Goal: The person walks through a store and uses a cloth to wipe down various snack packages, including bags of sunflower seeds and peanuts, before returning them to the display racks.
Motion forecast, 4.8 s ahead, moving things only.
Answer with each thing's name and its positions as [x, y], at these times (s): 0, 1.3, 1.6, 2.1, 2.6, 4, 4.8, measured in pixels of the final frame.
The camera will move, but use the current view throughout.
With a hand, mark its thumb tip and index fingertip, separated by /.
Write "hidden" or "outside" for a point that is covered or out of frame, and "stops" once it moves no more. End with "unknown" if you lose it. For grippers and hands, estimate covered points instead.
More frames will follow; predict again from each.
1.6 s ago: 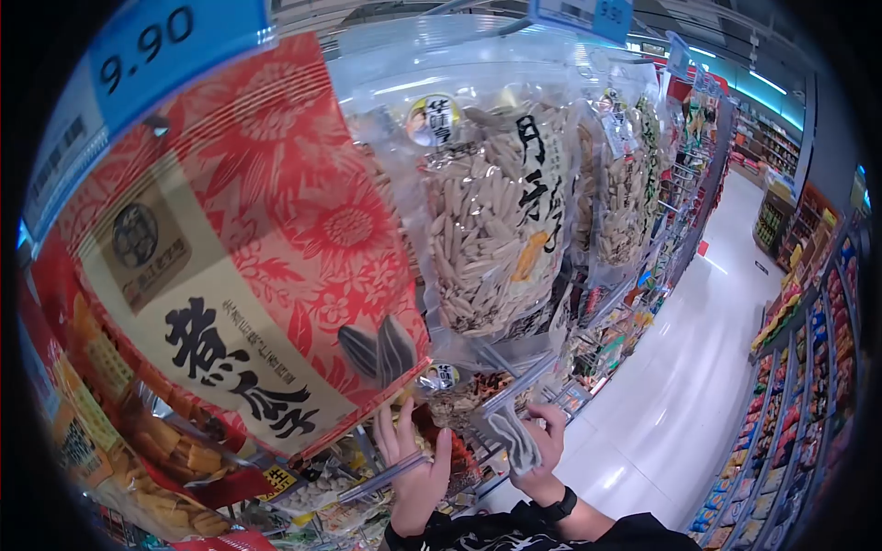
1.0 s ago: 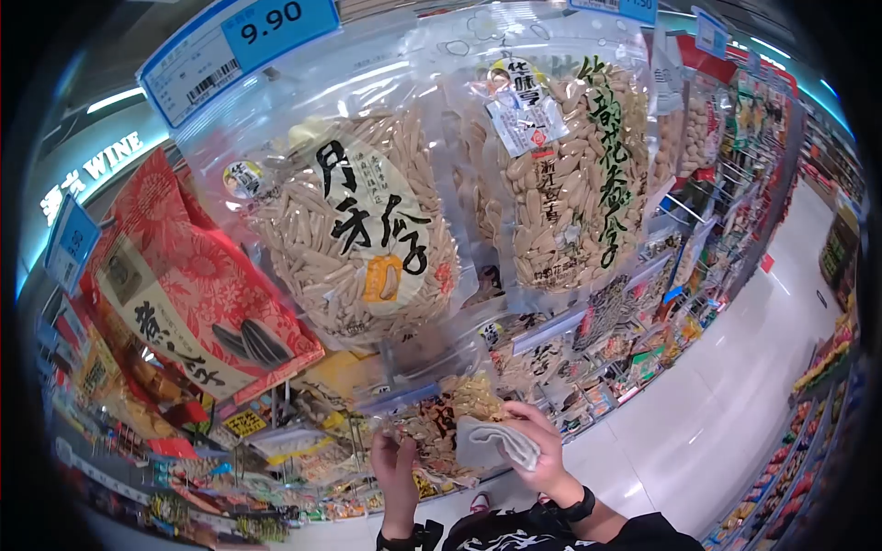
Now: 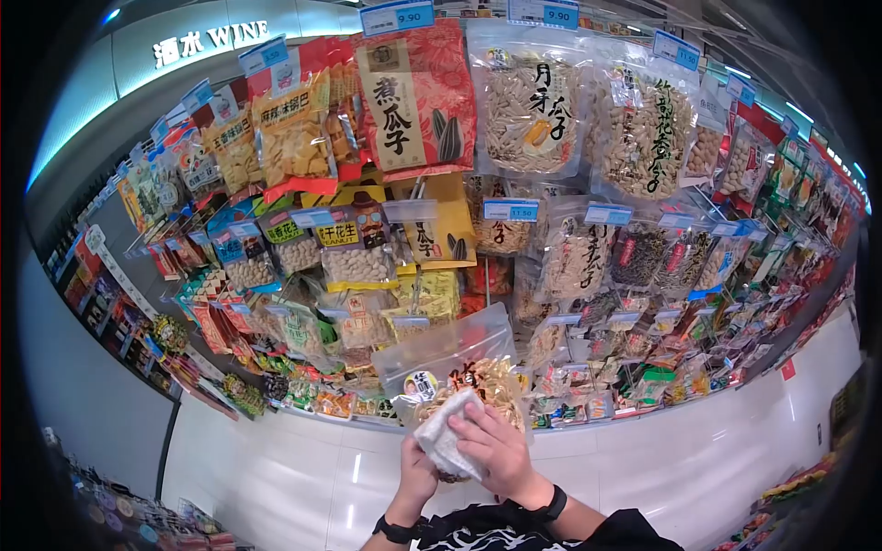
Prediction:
folded grey-white cloth: [449, 433] [435, 456] [414, 497] [473, 468] outside [409, 488] [469, 421]
clear sunflower seed bag with orange-black lettering: [455, 383] [483, 430] [375, 416] [380, 464] [333, 502] [385, 488] [424, 402]
left hand: [447, 438]/[446, 418] [451, 483]/[448, 444] [332, 457]/[349, 426] [378, 503]/[338, 465] [338, 507]/[373, 476] [368, 504]/[398, 482] [422, 419]/[388, 398]
right hand: [466, 451]/[466, 438] [453, 472]/[444, 447] [438, 508]/[415, 493] [463, 481]/[455, 453] outside [428, 511]/[406, 489] [464, 448]/[459, 430]

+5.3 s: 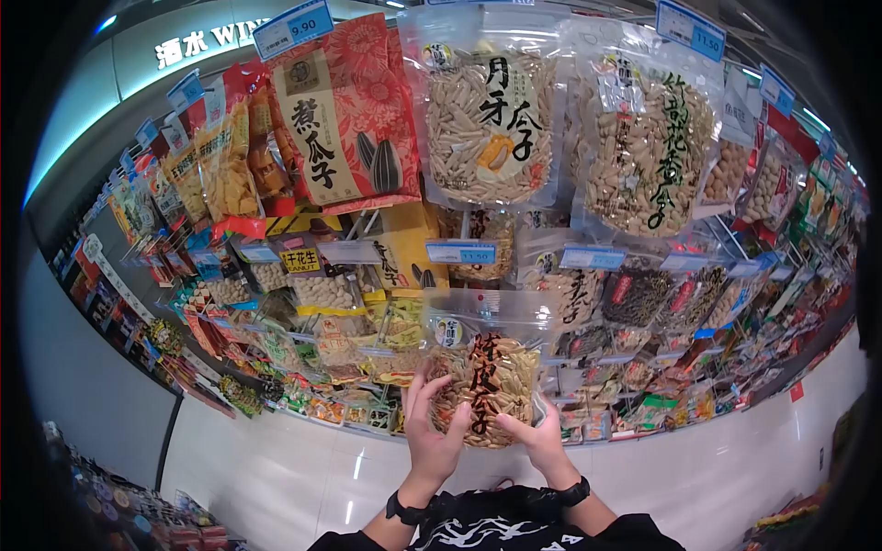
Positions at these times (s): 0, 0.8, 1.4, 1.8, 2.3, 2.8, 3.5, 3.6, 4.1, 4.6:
folded grey-white cloth: [540, 408] [551, 347] [538, 327] [532, 323] [536, 317] [587, 356] [614, 423] [609, 428] [611, 459] [615, 450]
clear sunflower seed bag with orange-black lettering: [482, 372] [500, 333] [494, 323] [484, 312] [489, 295] [490, 270] [474, 255] stops
clear sunflower seed bag with black lettering: [568, 289] [568, 289] [568, 289] [568, 289] [568, 289] [568, 289] [565, 301] [563, 301] [569, 339] [612, 408]
left hand: [463, 407]/[446, 379] [514, 316]/[461, 274] [503, 292]/[475, 259] [519, 286]/[480, 242] [518, 275]/[477, 228] [512, 254]/[493, 229] [546, 320]/[544, 304] [542, 322]/[541, 305] [540, 366]/[545, 348] [581, 436]/[587, 417]
right hand: [498, 419]/[504, 389] [519, 366]/[524, 333] [509, 348]/[511, 320] [507, 340]/[509, 314] [535, 328]/[538, 308] [580, 364]/[594, 348] [612, 427]/[620, 422] [608, 432]/[615, 428] [598, 463]/[619, 455] [615, 461]/[637, 447]

